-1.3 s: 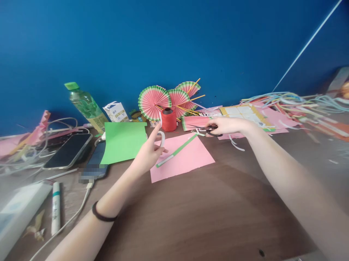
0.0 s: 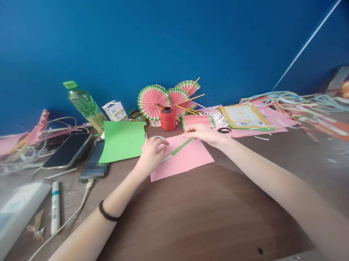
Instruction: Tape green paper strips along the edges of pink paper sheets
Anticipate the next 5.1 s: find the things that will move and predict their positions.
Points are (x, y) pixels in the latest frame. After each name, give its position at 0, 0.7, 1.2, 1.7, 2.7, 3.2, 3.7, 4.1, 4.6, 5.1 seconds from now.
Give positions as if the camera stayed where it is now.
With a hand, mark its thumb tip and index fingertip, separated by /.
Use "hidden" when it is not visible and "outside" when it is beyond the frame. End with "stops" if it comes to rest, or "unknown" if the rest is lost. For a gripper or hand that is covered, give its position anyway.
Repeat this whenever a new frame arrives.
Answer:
green paper strip: (177, 150) (177, 151) (177, 150) (177, 151) (177, 151) (177, 151) (179, 149) (179, 149) (179, 148) (173, 163)
left hand: (164, 148)/(169, 147) (167, 156)/(173, 151) (166, 156)/(176, 149) (166, 156)/(176, 149) (166, 156)/(175, 149) (166, 155)/(176, 149) (166, 156)/(179, 150) (166, 156)/(179, 151) (167, 156)/(179, 151) (160, 153)/(164, 147)

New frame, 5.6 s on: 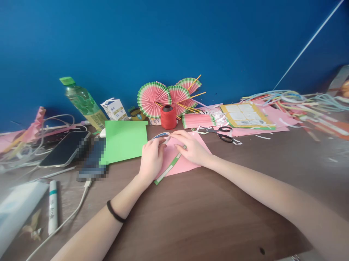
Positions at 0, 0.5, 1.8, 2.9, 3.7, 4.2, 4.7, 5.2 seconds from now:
black-handled scissors: (221, 133) (221, 133) (222, 130) (225, 96) (191, 139) (184, 143) (184, 143) (191, 137)
left hand: (163, 145)/(166, 142) (169, 150)/(169, 135) (163, 150)/(169, 142) (163, 148)/(168, 139) (162, 147)/(165, 136) (163, 146)/(165, 135) (162, 146)/(165, 135) (162, 145)/(157, 127)
right hand: (177, 144)/(167, 137) (177, 145)/(166, 135) (222, 127)/(219, 125) (219, 105)/(225, 97) (197, 147)/(183, 141) (190, 149)/(175, 143) (187, 148)/(176, 143) (189, 143)/(178, 136)

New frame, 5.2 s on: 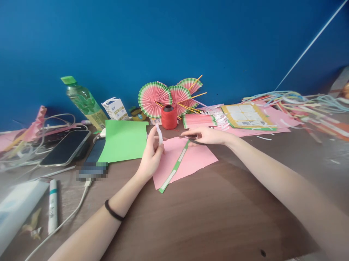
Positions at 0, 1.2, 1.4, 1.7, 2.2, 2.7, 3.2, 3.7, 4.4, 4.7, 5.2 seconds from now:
black-handled scissors: (192, 138) (211, 134) stops
white tape roll: (158, 135) (154, 143) stops
green paper strip: (176, 165) (176, 165) (176, 165) (176, 166) (170, 178) (160, 178) (159, 177) (158, 178) stops
left hand: (162, 145)/(158, 127) (168, 151)/(173, 140) (168, 152)/(173, 142) (169, 150)/(173, 144) (176, 148)/(180, 148) stops
right hand: (190, 143)/(178, 136) (186, 144)/(189, 138) (186, 144)/(189, 138) (183, 143)/(184, 135) (174, 146)/(174, 145) (178, 141)/(173, 146) (178, 142)/(173, 146) (179, 143)/(174, 148) (178, 144)/(173, 148) (182, 147)/(172, 147) (177, 146)/(172, 148)

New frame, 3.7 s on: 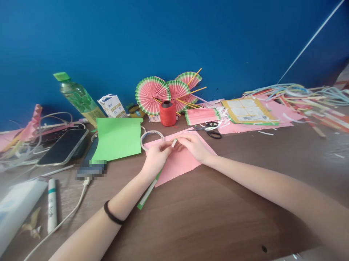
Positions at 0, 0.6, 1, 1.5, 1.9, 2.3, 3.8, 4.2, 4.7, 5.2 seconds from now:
green paper strip: (157, 175) (157, 176) (156, 176) (156, 177) (157, 175) (158, 175) (160, 176) (164, 176) (163, 178) (158, 177)

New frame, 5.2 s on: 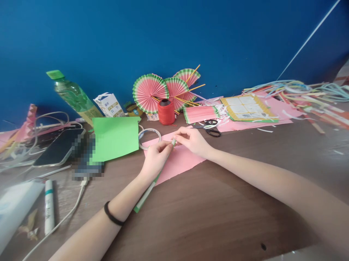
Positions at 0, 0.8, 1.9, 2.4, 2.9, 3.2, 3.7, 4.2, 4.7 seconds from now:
green paper strip: (156, 177) (155, 181) (155, 181) (156, 179) (155, 182) (153, 187) (154, 185) (155, 179) (155, 180)
right hand: (175, 137)/(174, 141) (172, 140)/(176, 145) (172, 137)/(177, 140) (175, 133)/(176, 132) (172, 142)/(170, 146) (173, 144)/(172, 149) (176, 138)/(174, 144) (204, 111)/(205, 116) (176, 131)/(175, 134)

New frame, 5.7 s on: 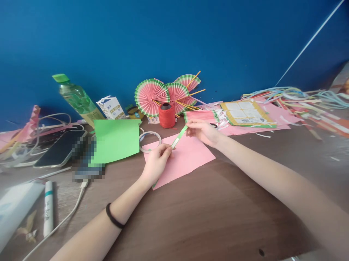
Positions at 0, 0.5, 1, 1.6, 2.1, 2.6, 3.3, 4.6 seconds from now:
green paper strip: (174, 143) (183, 134) (180, 136) (177, 131) (172, 140) (169, 140) (181, 135) (180, 135)
left hand: (171, 148)/(174, 152) (169, 148)/(170, 153) (168, 150)/(169, 153) (169, 147)/(172, 146) (171, 148)/(174, 147) (169, 149)/(174, 152) (166, 147)/(169, 150) (170, 150)/(170, 137)
right hand: (187, 125)/(189, 127) (199, 112)/(190, 114) (196, 111)/(195, 111) (185, 128)/(183, 127) (174, 144)/(174, 148) (176, 146)/(175, 150) (205, 113)/(204, 114) (172, 141)/(172, 154)

